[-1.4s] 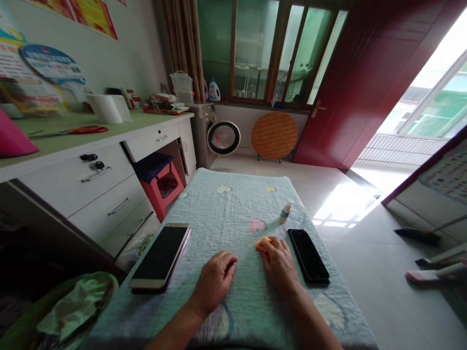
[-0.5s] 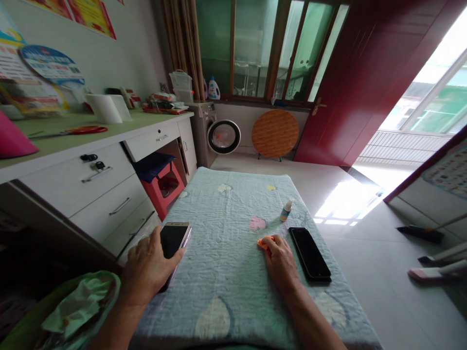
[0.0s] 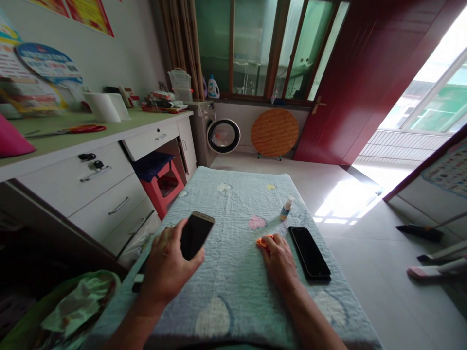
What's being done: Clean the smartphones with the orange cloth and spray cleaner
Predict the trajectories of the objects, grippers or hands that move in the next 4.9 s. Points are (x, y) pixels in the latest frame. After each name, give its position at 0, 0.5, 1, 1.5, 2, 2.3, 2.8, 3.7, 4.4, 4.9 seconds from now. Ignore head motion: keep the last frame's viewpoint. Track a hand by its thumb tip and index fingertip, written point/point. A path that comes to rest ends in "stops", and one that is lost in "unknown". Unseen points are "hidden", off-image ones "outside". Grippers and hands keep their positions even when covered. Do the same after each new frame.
white and gold smartphone: (188, 243) (236, 249) (238, 260) (245, 258) (245, 257) (246, 257) (246, 252) (243, 251) stops
small orange cloth: (263, 241) (265, 243) (261, 246) (254, 227) (256, 255) (256, 275) (251, 229) (251, 234) (250, 227) (239, 225)
left hand: (199, 244)/(188, 220) (240, 253)/(232, 229) (231, 290)/(235, 246) (247, 298)/(241, 251) (248, 296)/(241, 252) (246, 294)/(240, 252) (242, 285)/(239, 251) (239, 282)/(238, 250) stops
right hand: (262, 244)/(260, 247) (265, 245)/(263, 249) (260, 246)/(258, 248) (256, 229)/(253, 232) (258, 254)/(254, 260) (259, 278)/(252, 286) (252, 230)/(248, 231) (252, 233)/(250, 238) (252, 228)/(250, 232) (241, 224)/(238, 228)

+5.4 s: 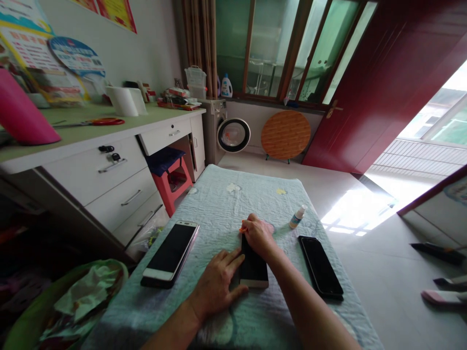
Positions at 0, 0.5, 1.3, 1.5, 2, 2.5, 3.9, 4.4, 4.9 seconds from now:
small orange cloth: (244, 229) (245, 275) (250, 260) (255, 280) (243, 274) (267, 280) (257, 229) (256, 264) (246, 231)
left hand: (250, 290)/(247, 257) (249, 285)/(241, 243) (250, 286)/(247, 255) stops
right hand: (246, 228)/(242, 232) (247, 279)/(244, 286) (252, 261)/(247, 268) (257, 282)/(251, 288) (243, 279)/(240, 283) (272, 283)/(265, 289) (258, 229)/(254, 232) (260, 263)/(255, 270) (246, 231)/(243, 234)

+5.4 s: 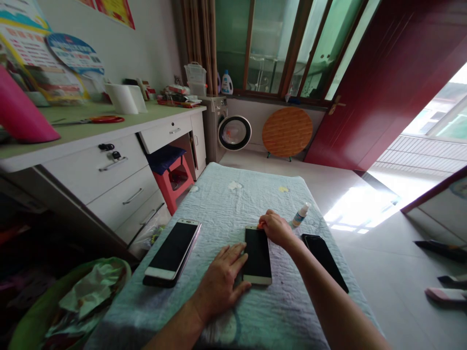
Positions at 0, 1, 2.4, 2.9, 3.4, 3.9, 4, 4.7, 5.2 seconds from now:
small orange cloth: (261, 226) (264, 224) (270, 228) (275, 258) (277, 272) (271, 233) (272, 237) (274, 277) (249, 276)
left hand: (250, 286)/(250, 256) (251, 286)/(251, 256) (252, 285)/(252, 256) (250, 283)/(252, 256) (247, 281)/(251, 257) (250, 284)/(251, 256) (250, 284)/(251, 256) (247, 282)/(250, 257) (244, 271)/(252, 256)
right hand: (263, 223)/(259, 227) (266, 225)/(263, 228) (269, 229)/(267, 232) (275, 258)/(270, 264) (276, 273)/(272, 278) (271, 232)/(269, 236) (271, 237)/(270, 243) (274, 279)/(273, 290) (249, 286)/(247, 293)

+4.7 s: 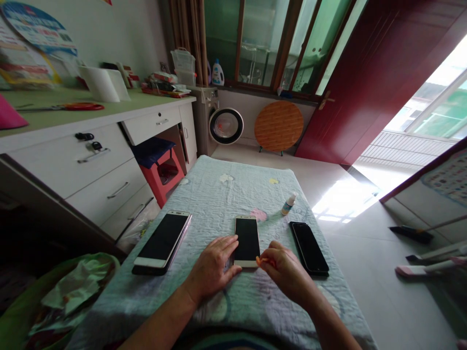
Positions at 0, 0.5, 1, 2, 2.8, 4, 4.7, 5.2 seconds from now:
small orange cloth: (263, 261) (239, 261) (255, 267) (250, 272) (254, 269) (265, 256) (233, 209) hidden
left hand: (238, 268)/(241, 244) (234, 257)/(242, 244) (233, 258)/(242, 244) (231, 255)/(243, 244) (233, 257)/(243, 244) (237, 267)/(245, 257) (251, 295)/(256, 278) (249, 295)/(256, 275)
right hand: (263, 262)/(262, 272) (239, 270)/(237, 276) (256, 270)/(253, 277) (254, 269)/(248, 273) (259, 273)/(255, 281) (264, 257)/(261, 260) (235, 214)/(232, 219) (231, 235)/(232, 244)

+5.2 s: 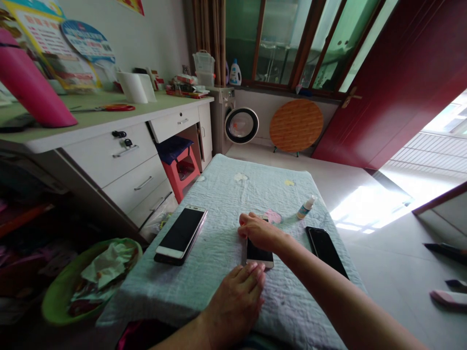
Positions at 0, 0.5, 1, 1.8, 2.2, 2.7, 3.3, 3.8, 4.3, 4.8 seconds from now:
small orange cloth: hidden hidden hidden (247, 210) (246, 221) (243, 242) hidden hidden hidden (267, 211)
left hand: (262, 297)/(269, 278) (261, 297)/(269, 278) (261, 297)/(268, 277) (261, 295)/(268, 277) (260, 295)/(267, 276) (259, 296)/(269, 273) (258, 295)/(269, 272) (258, 295)/(269, 268) stops
right hand: (245, 234)/(245, 243) (245, 232)/(245, 239) (245, 233)/(246, 241) (248, 220)/(247, 227) (246, 230)/(247, 238) (246, 260)/(249, 264) (250, 221)/(247, 228) (245, 246)/(248, 252) (253, 212)/(251, 214) (268, 214)/(265, 217)

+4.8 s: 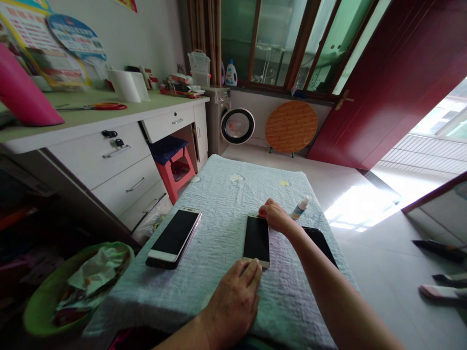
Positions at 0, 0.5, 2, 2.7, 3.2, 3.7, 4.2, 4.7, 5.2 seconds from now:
white and gold smartphone: (257, 240) (256, 239) (256, 239) (256, 239) (256, 240) (256, 238) (248, 232) (251, 244) (251, 249)
small orange cloth: (263, 212) (270, 225) (265, 267) (258, 266) (276, 264) (278, 260) (261, 260) (276, 255) (272, 258)
left hand: (259, 294)/(265, 269) (259, 294)/(266, 269) (241, 265)/(254, 255) (244, 262)/(253, 256) (242, 266)/(251, 254) (250, 273)/(248, 250) (244, 251)/(246, 230) (246, 257)/(240, 243) (238, 275)/(242, 261)
right hand: (263, 215)/(260, 218) (272, 226)/(269, 230) (268, 269)/(263, 273) (262, 267)/(258, 273) (275, 266)/(273, 267) (270, 257)/(274, 259) (251, 260)/(254, 256) (267, 252)/(267, 252) (265, 254)/(263, 255)

